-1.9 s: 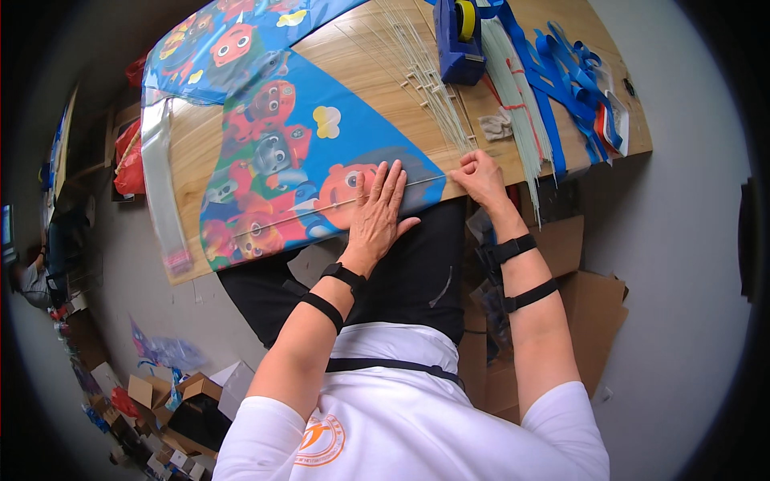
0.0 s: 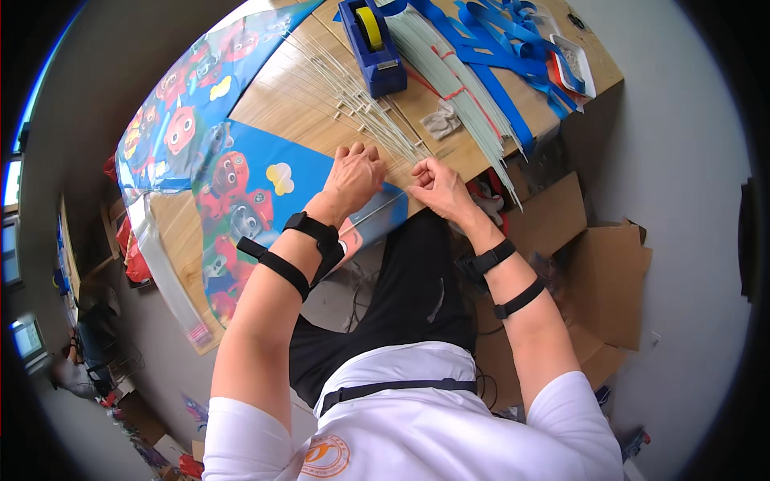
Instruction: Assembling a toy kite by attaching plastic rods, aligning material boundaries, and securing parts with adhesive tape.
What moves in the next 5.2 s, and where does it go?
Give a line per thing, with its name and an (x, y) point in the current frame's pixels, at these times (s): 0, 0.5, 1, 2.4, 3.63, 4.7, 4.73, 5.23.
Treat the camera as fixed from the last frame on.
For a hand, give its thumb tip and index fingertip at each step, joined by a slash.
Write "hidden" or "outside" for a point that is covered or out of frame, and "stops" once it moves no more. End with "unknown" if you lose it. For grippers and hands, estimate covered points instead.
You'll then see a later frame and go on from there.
blue cartoon-print kite sheet: (267, 198) (266, 187) (274, 184) (268, 193) (265, 181) (260, 179) (259, 179) (252, 180)
thin white kite spine rod: (361, 220) (362, 220) (344, 238) (335, 243) (339, 215) (332, 217) (331, 217) (319, 232)
small piece of clear tape: hidden hidden hidden hidden (392, 56) (398, 82) stops
left hand: (375, 186)/(380, 174) (393, 192)/(388, 187) (400, 199)/(397, 196) (391, 202)/(393, 192) (388, 178)/(387, 172) (384, 170)/(383, 165) (384, 170)/(383, 165) (376, 173)/(378, 164)
right hand: (411, 188)/(418, 175) (413, 190)/(417, 177) (438, 167)/(436, 173) (407, 205)/(413, 198) (393, 50)/(395, 60) (398, 84)/(409, 87) (399, 85)/(409, 87) (414, 97)/(411, 81)

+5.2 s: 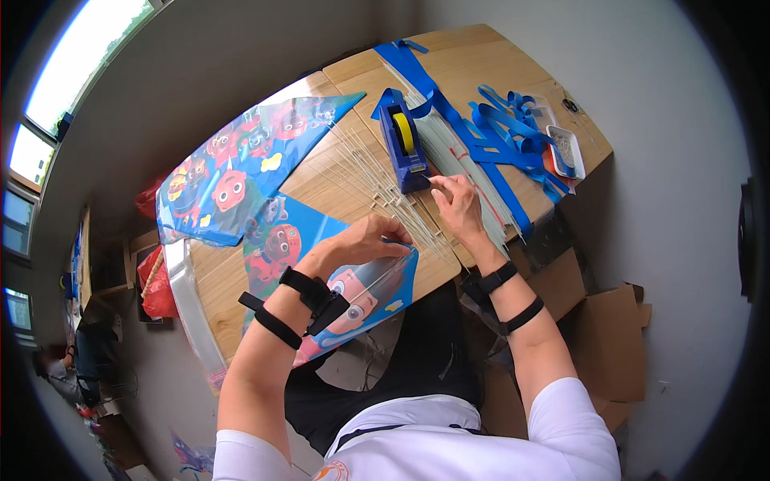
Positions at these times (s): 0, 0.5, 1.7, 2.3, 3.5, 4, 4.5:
blue cartoon-print kite sheet: (306, 248) (326, 266) (329, 275) (330, 277) (314, 288) (325, 281) (324, 274)
thin white kite spine rod: (356, 297) (354, 297) (351, 295) (351, 296) (337, 322) (352, 323) (344, 327)
small piece of clear tape: (427, 178) (424, 224) (455, 248) (414, 236) hidden hidden hidden
left hand: (406, 254)/(407, 247) (416, 240)/(418, 221) (410, 241)/(405, 240) (407, 241)/(407, 233) (325, 357)/(286, 332) (373, 331)/(345, 302) (332, 341)/(306, 315)
right hand: (436, 193)/(434, 179) (455, 247)/(434, 222) (456, 257)/(445, 247) (417, 235)/(418, 239) (435, 249)/(431, 248) (414, 261)/(417, 238) (370, 330)/(353, 301)

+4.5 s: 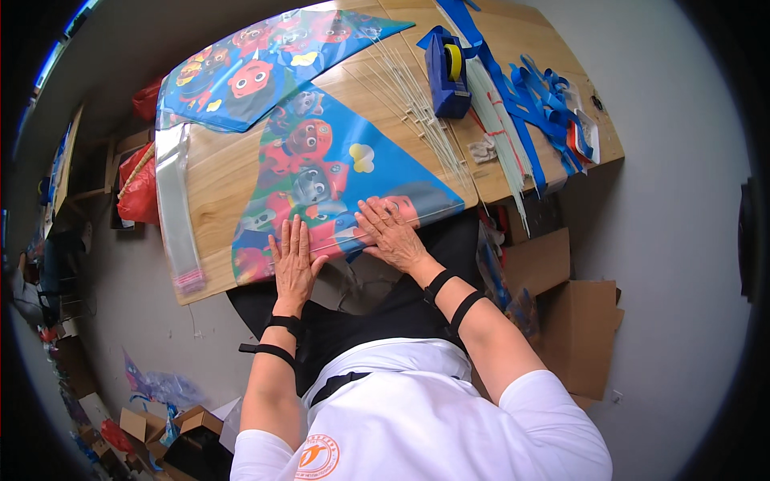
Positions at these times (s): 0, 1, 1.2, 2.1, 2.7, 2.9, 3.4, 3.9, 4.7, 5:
blue cartoon-print kite sheet: (331, 180) (324, 188) (326, 190) (305, 131) (302, 174) (292, 176) (298, 181) stops
thin white kite spine rod: (343, 240) (344, 247) (343, 251) (217, 187) (234, 167) (227, 177) (233, 179) (233, 179) hidden hidden
thin white rod with connector: hidden hidden hidden hidden hidden (433, 111) (451, 98) (325, 222) (345, 217) (352, 218)
left hand: (325, 256)/(303, 222) (330, 273)/(328, 231) (321, 263)/(319, 238) (203, 123)/(206, 117) (259, 199)/(257, 176) (310, 272)/(286, 240) (292, 279)/(275, 247) (273, 259)/(260, 240) (337, 221)/(335, 216) (348, 224)/(346, 218)
right hand: (367, 250)/(359, 213) (436, 221)/(434, 215) (447, 225)/(445, 220) (381, 167)/(373, 156) (433, 159)/(441, 158) (434, 159)/(442, 162) (470, 148)/(473, 145) (403, 203)/(400, 199) (415, 197)/(412, 193) (411, 198)/(408, 194)

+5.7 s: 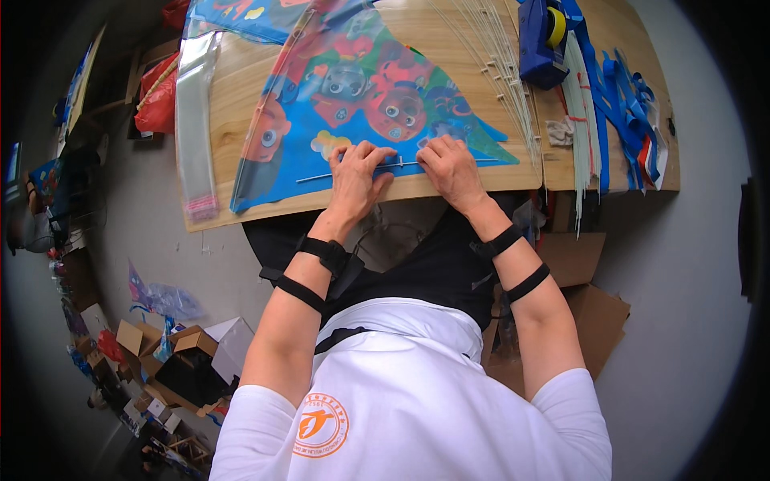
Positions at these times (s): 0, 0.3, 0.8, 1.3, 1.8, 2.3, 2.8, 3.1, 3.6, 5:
left hand: (388, 177)/(394, 154) (387, 176)/(396, 159) (397, 169)/(396, 160) (398, 166)/(396, 158) (397, 167)/(396, 158) (395, 167)/(393, 159) (401, 166)/(398, 157) (399, 167)/(396, 158) (392, 169)/(397, 150) unknown

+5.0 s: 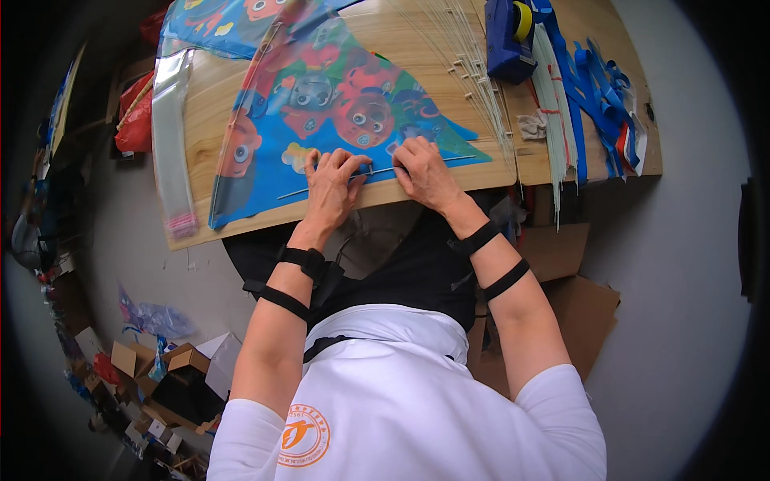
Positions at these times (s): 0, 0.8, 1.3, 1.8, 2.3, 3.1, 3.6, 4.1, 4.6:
right hand: (400, 169)/(399, 164) (403, 165)/(400, 164) (404, 165)/(398, 163) (402, 168)/(401, 162) (399, 170)/(398, 155) (481, 154)/(487, 150) (488, 151)/(493, 147) (482, 156)/(487, 152) (479, 152)/(486, 150)

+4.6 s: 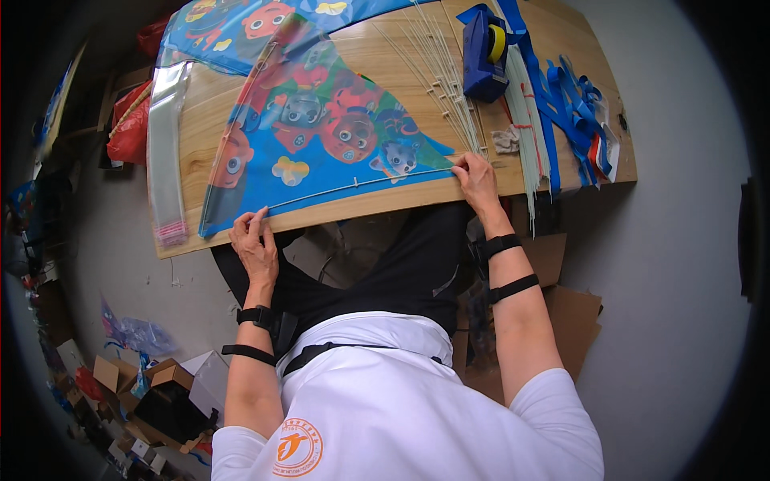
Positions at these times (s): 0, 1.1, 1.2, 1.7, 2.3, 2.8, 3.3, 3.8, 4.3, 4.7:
thin white rod with connector: hidden hidden hidden hidden hidden hidden (453, 88) (461, 109) (478, 162) (474, 166)
left hand: (266, 226)/(265, 209) (275, 225)/(250, 205) (276, 225)/(250, 205) (275, 224)/(250, 203) (275, 225)/(251, 203) (275, 224)/(251, 202) (265, 228)/(243, 205) (429, 200)/(430, 189) (469, 232)/(468, 232) (467, 237)/(467, 238)
right hand: (456, 168)/(462, 165) (371, 181)/(370, 178) (370, 181)/(370, 178) unknown

